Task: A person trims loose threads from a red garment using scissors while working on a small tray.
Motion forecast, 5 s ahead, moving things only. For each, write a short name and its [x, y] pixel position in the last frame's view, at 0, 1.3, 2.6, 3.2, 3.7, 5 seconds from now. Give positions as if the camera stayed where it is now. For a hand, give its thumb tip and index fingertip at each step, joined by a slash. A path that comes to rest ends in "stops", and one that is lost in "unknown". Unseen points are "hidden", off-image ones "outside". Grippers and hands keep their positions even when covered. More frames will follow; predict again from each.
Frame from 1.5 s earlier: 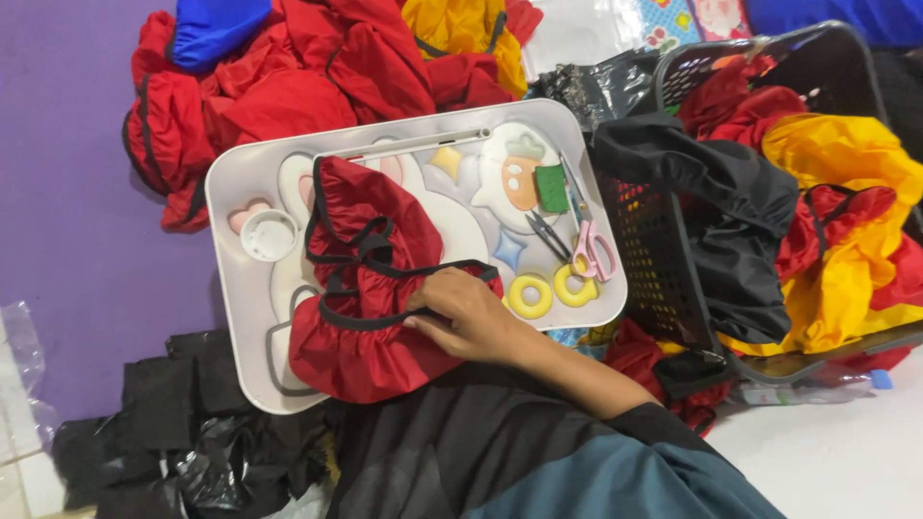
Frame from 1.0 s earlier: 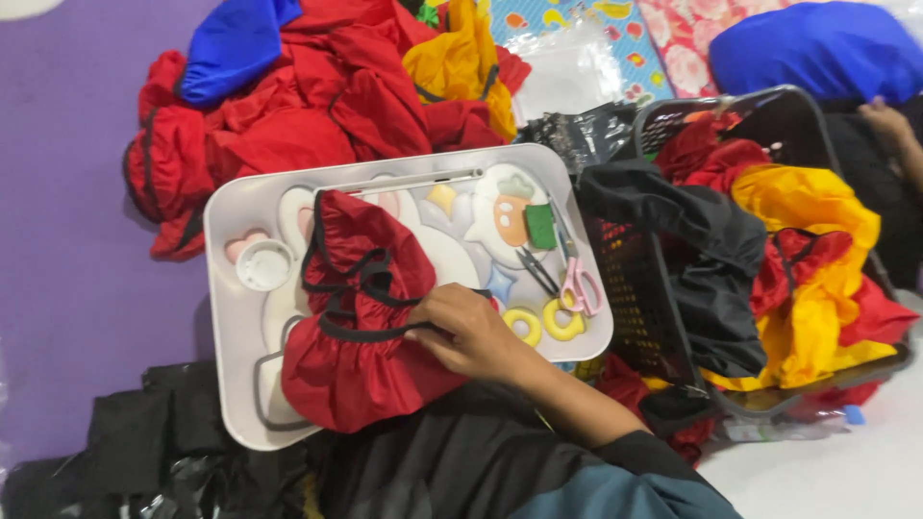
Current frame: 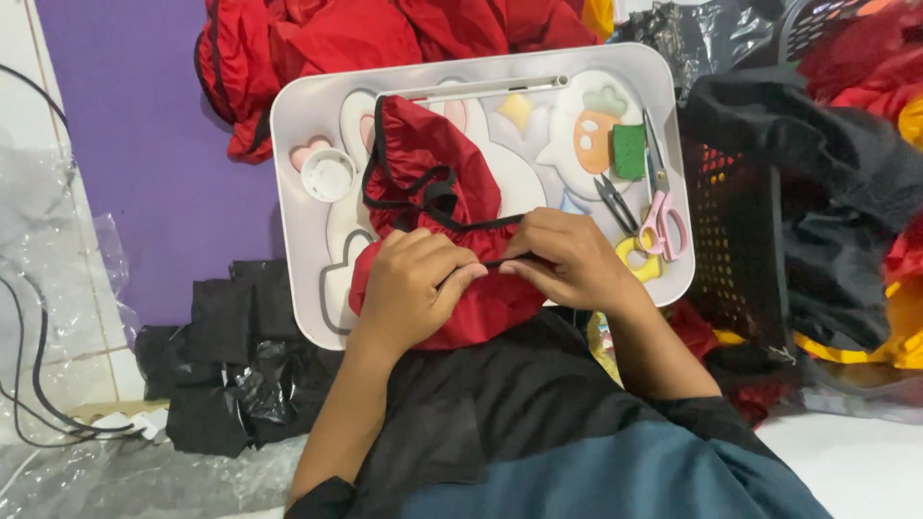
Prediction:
left hand: [484, 266]/[476, 267] [428, 215]/[387, 227] [381, 213]/[363, 223] [363, 237]/[409, 203] [394, 233]/[405, 206] [439, 219]/[429, 199]
right hand: [506, 263]/[504, 260] [573, 207]/[578, 211] [558, 154]/[557, 160] [544, 133]/[542, 140] [555, 148]/[558, 156] [470, 199]/[474, 196]

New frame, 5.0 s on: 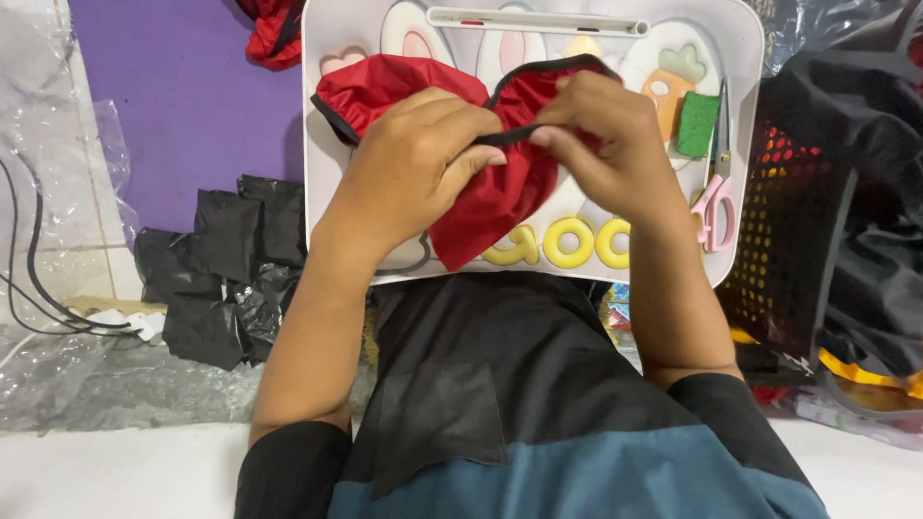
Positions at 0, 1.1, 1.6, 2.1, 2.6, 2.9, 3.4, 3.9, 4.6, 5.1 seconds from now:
red garment with black trim: [476, 159] [493, 192] [493, 197] [532, 185] [534, 178] [527, 175] stops
black thread snips: [674, 179] [674, 179] [674, 179] [674, 179] [674, 179] [660, 165] [604, 180] [584, 186] stops
left hand: [498, 156]/[492, 129] [498, 178]/[502, 156] [499, 164]/[505, 155] [458, 105]/[468, 96] [492, 160]/[508, 150] [511, 153]/[526, 155] [535, 172]/[550, 168] [536, 186]/[549, 182] stops
right hand: [535, 138]/[540, 135] [560, 149]/[554, 154] [568, 152]/[565, 159] [564, 148]/[561, 149] [660, 194]/[693, 166] [646, 188]/[665, 172] [576, 202]/[585, 172] [555, 207]/[568, 186] stops

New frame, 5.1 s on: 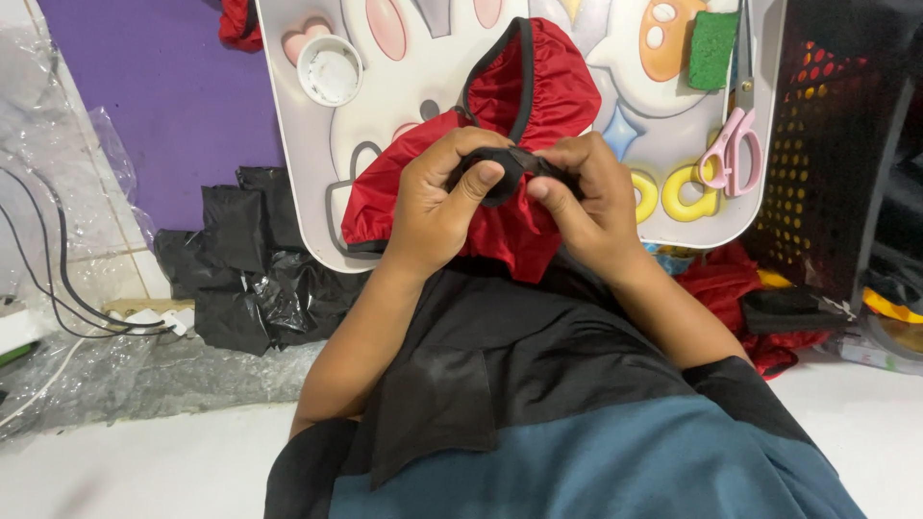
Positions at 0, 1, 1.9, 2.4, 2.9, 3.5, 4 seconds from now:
red garment with black trim: [487, 151] [487, 153] [486, 150] [487, 149] [502, 152] [495, 156] [465, 137]
black thread snips: [545, 169] [544, 170] [556, 164] [563, 165] [635, 132] [637, 149] hidden
left hand: [501, 161]/[516, 155] [510, 170]/[523, 162] [511, 164]/[520, 157] [512, 165]/[521, 159] [484, 150]/[500, 146] [481, 166]/[492, 151] [461, 173]/[468, 181]
right hand: [535, 181]/[542, 157] [537, 180]/[546, 156] [549, 179]/[558, 156] [553, 173]/[562, 153] [618, 142]/[634, 124] [613, 153]/[622, 130] [555, 135]/[561, 159]

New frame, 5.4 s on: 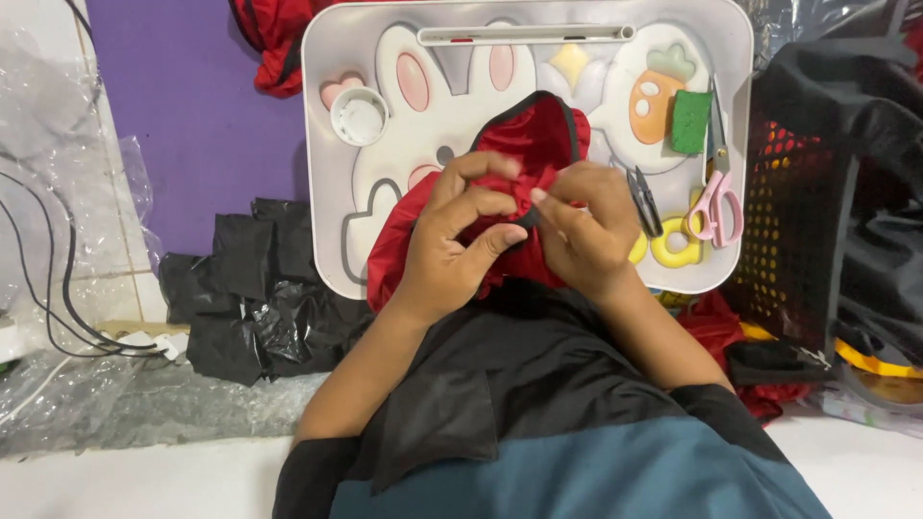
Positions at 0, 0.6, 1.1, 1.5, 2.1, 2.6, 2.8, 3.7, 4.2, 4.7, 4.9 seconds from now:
red garment with black trim: [498, 195] [478, 200] [486, 201] [492, 205] [495, 207] [494, 207] [495, 208] [501, 204] [502, 193] [496, 193] [480, 198]
black thread snips: [643, 200] [635, 188] [610, 194] [535, 216] [544, 223] [572, 217] [573, 219] [558, 235] [643, 183] stops
left hand: [527, 229]/[516, 218] [499, 213]/[496, 207] [505, 208]/[512, 193] [517, 213]/[525, 202] [516, 224]/[519, 207] [525, 238]/[517, 201] [523, 239]/[512, 208] [527, 246]/[520, 220] [486, 192]/[477, 173] [517, 225]/[505, 203] [501, 219]/[496, 199]
right hand: [537, 190]/[536, 199] [626, 210]/[650, 188] [612, 210]/[621, 186] [543, 232]/[546, 200] [541, 233]/[550, 206] [573, 231]/[576, 207] [573, 232]/[575, 208] [552, 244]/[556, 222] [627, 188]/[651, 173] [516, 211]/[517, 195] [528, 205]/[523, 213]

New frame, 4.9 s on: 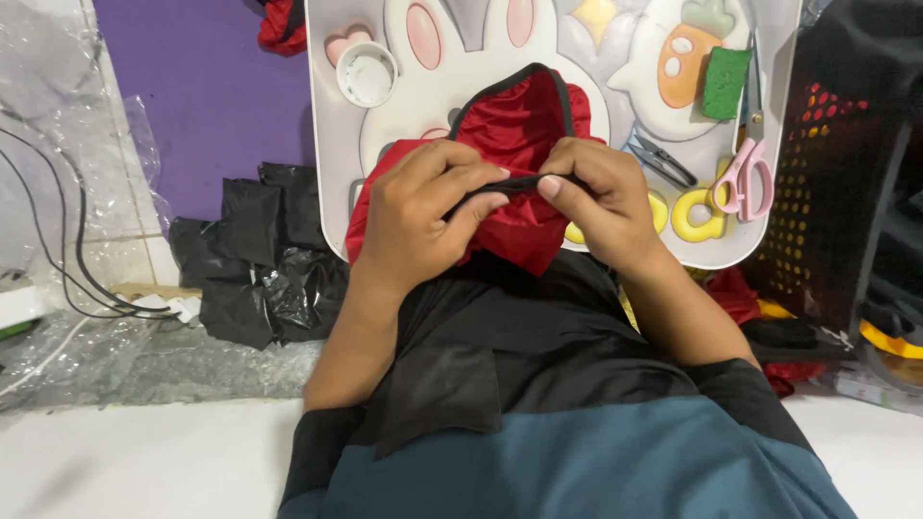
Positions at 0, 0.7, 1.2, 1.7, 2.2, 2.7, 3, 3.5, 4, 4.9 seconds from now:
red garment with black trim: [490, 173] [479, 169] [475, 169] [473, 163] [464, 163] [476, 166] stops
black thread snips: [660, 159] [660, 159] [660, 159] [660, 159] [647, 160] [616, 164] [551, 181] [536, 185] stops
left hand: [512, 197]/[507, 175] [512, 187]/[500, 164] [498, 181]/[510, 183] [496, 181]/[508, 189] [494, 170]/[497, 172] [502, 171]/[508, 173] [507, 178]/[512, 179] [508, 182]/[513, 187] stops
right hand: [541, 182]/[536, 191] [548, 175]/[534, 183] [537, 176]/[530, 168] [524, 193]/[524, 186] [644, 178]/[662, 155] [616, 177]/[622, 148] [551, 192]/[543, 162] [534, 199]/[531, 168] [542, 203]/[534, 175] [542, 201]/[536, 173]

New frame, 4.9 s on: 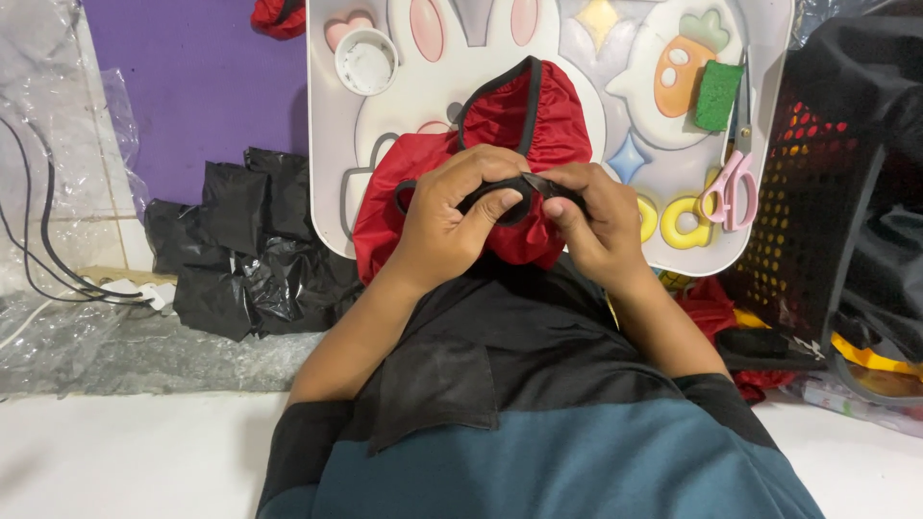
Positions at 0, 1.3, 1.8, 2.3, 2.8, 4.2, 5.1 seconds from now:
black thread snips: [549, 187] [641, 179] stops
left hand: [521, 185]/[528, 187] [505, 209]/[516, 163] [517, 160]/[482, 153] [519, 184]/[524, 174] [517, 190]/[519, 178] [485, 154]/[500, 173] [495, 170]/[487, 186]
right hand: [548, 201]/[541, 174] [528, 200]/[525, 193] [569, 177]/[568, 169] [563, 164]/[571, 160] [559, 185]/[573, 159] [525, 173]/[537, 178] [637, 133]/[646, 111]

